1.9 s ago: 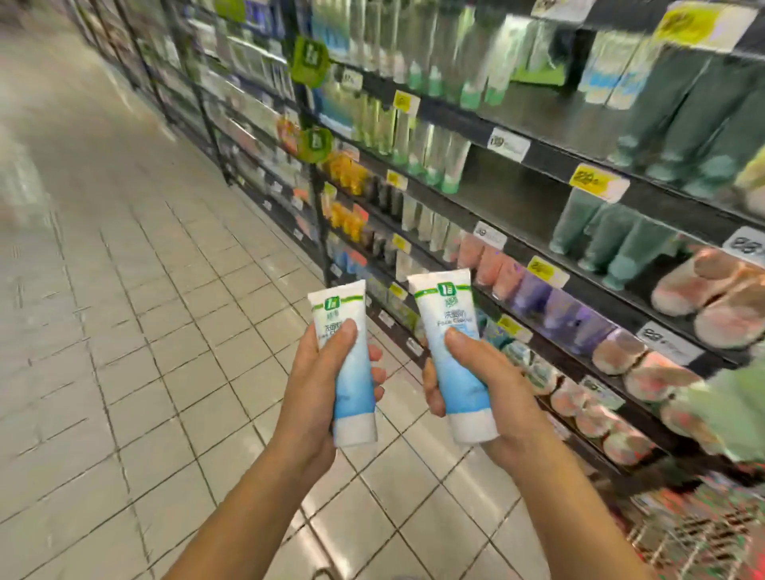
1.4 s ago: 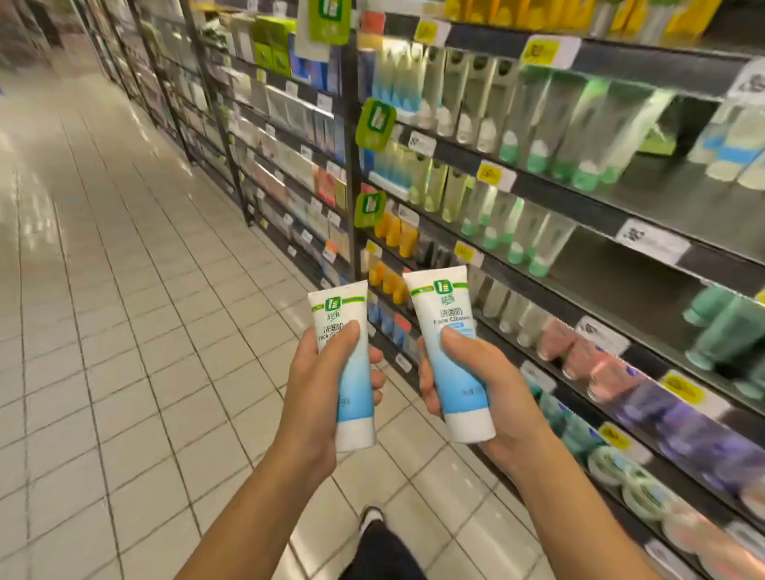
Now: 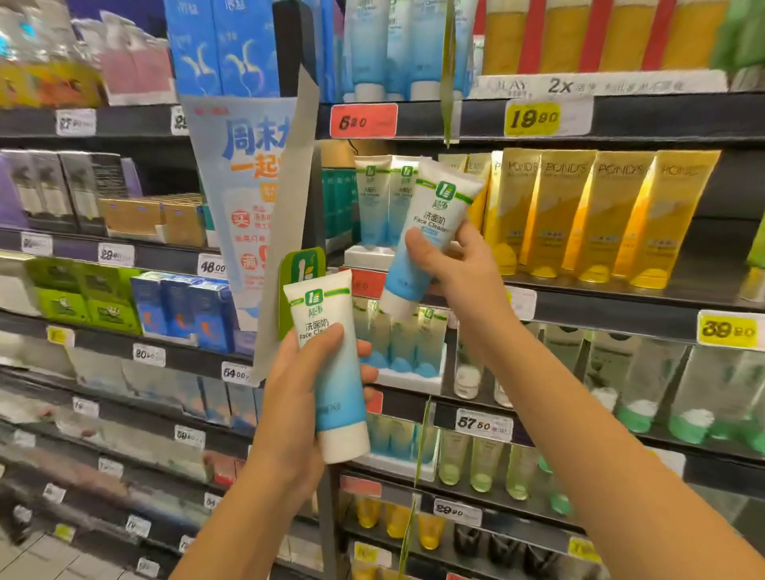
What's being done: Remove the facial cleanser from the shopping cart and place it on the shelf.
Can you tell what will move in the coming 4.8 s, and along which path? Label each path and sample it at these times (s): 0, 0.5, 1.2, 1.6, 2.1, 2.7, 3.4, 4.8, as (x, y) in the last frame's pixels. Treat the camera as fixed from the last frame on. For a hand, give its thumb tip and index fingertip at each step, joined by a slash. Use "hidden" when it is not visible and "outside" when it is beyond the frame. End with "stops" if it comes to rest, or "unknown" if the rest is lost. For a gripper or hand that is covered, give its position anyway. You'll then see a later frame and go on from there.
blue and white facial cleanser tube: (427, 237) (375, 198) (369, 200) stops
blue and white facial cleanser tube: (331, 365) (320, 343) (340, 335) (357, 326) (382, 214) (410, 195) (413, 200) (404, 199)
left hand: (346, 332)/(350, 322) (333, 315)/(339, 306) (353, 309)/(359, 299) (366, 299)/(372, 290) (378, 204)/(371, 192) (426, 200)/(390, 178) (418, 185)/(388, 177) (370, 243)/(356, 218)
right hand: (407, 227)/(420, 212) (357, 206)/(378, 182) (346, 209)/(378, 200) (364, 222)/(390, 217) (456, 264)/(455, 262) (457, 267)/(456, 261) (402, 244)/(403, 216) (385, 220)/(403, 204)

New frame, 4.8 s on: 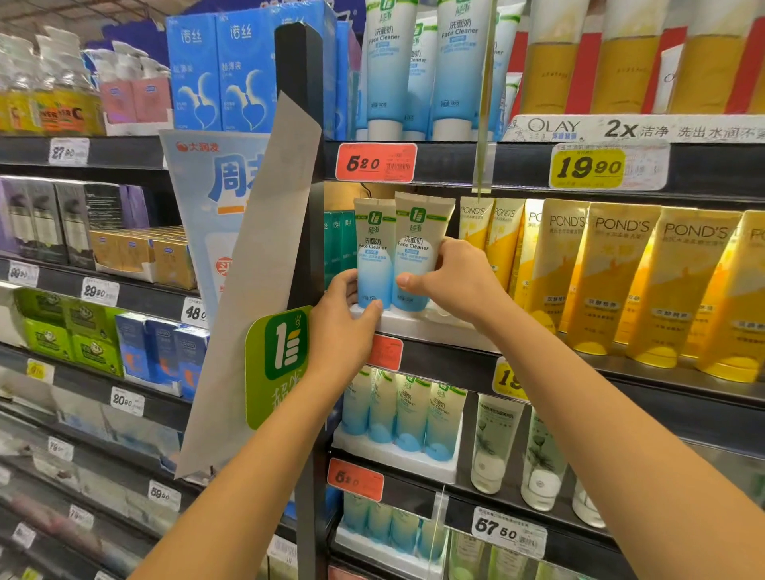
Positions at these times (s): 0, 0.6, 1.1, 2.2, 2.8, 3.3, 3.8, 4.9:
blue and white facial cleanser tube: (418, 251) (416, 256) (411, 272) hidden hidden hidden hidden hidden
left hand: (377, 299)/(361, 268) (373, 302)/(362, 270) (367, 497)/(385, 490) unknown
right hand: (395, 274)/(418, 254) (396, 290)/(418, 273) (563, 544)/(549, 551) unknown

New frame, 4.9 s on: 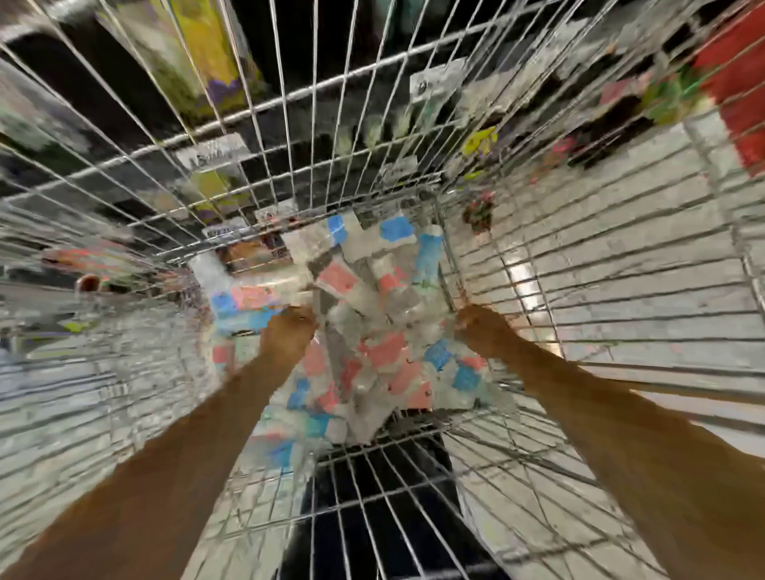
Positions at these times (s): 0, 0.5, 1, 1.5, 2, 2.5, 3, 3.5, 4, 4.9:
blue and white facial cleanser tube: (469, 380) (467, 382) (465, 372) (441, 293) (452, 239) hidden hidden hidden hidden hidden
blue and white facial cleanser tube: (305, 425) (305, 425) (313, 419) (265, 360) outside hidden hidden hidden hidden hidden
left hand: (316, 317)/(315, 317) (340, 416)/(319, 405) (324, 435)/(333, 395) (292, 366)/(288, 313) (83, 326)/outside unknown
right hand: (457, 331)/(458, 325) (474, 401)/(478, 377) (471, 389)/(468, 380) (458, 327)/(440, 293) (496, 171)/(477, 195) unknown

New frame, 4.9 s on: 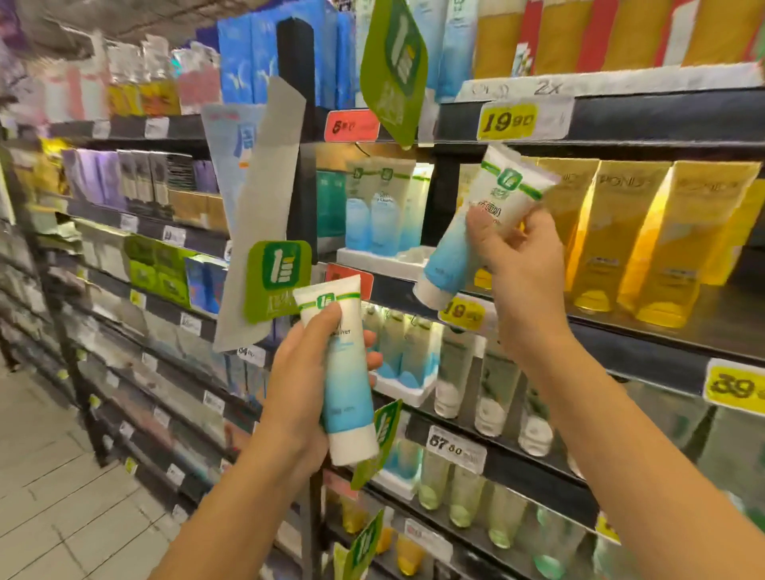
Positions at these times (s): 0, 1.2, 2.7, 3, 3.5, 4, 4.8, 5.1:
blue and white facial cleanser tube: (480, 227) (433, 201) (405, 172) (405, 172) hidden hidden hidden hidden
blue and white facial cleanser tube: (341, 371) (334, 300) (383, 233) (427, 208) (430, 202) (431, 206) (428, 211) (428, 211)
left hand: (340, 304)/(358, 311) (343, 254)/(364, 267) (372, 196)/(396, 194) (364, 244)/(348, 213) (369, 252)/(345, 222) (368, 252)/(345, 222) (361, 296)/(372, 289) (430, 469)/(444, 469)
right hand: (470, 206)/(489, 195) (433, 196)/(457, 187) (371, 264)/(389, 235) (406, 218)/(431, 198) (419, 209)/(437, 185) (416, 221)/(447, 194) (457, 290)/(447, 295) outside

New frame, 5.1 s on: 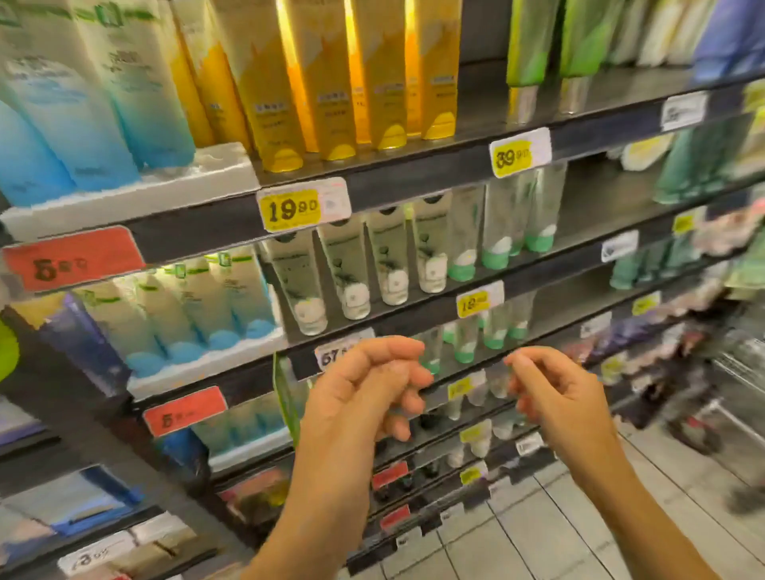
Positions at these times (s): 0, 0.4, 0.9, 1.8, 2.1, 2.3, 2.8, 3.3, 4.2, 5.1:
left hand: (405, 370)/(423, 356) (632, 481)/(652, 481) outside outside outside outside outside outside outside outside
right hand: (513, 359)/(503, 372) outside outside outside outside outside outside outside outside outside

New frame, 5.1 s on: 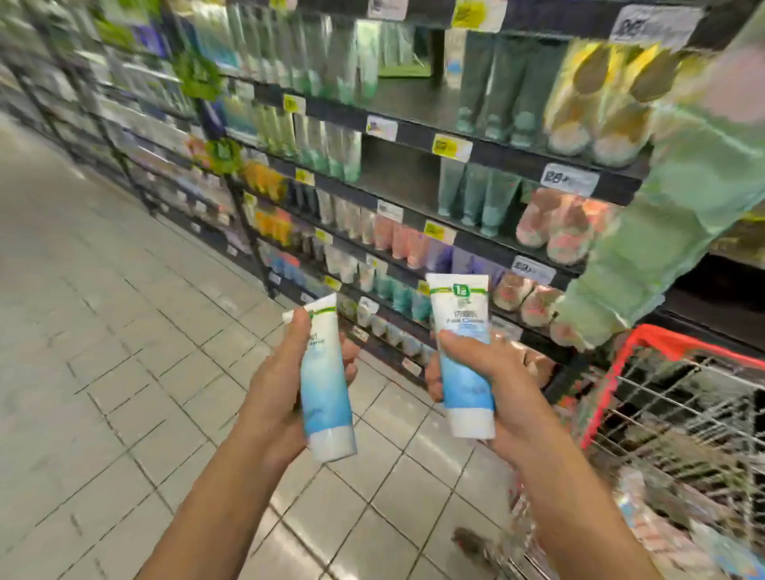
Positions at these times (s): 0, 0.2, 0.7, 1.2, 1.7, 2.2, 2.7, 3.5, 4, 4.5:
blue and white facial cleanser tube: (464, 355) (359, 286) (250, 103) outside outside outside outside outside stops
blue and white facial cleanser tube: (323, 378) (240, 313) (182, 116) (166, 31) outside outside outside outside outside outside
left hand: (302, 306)/(336, 320) (227, 245)/(262, 262) (176, 75)/(201, 97) outside/(175, 2) outside outside outside outside outside outside
right hand: (425, 340)/(425, 336) (318, 276)/(330, 268) (233, 83)/(239, 106) outside outside outside outside outside outside outside

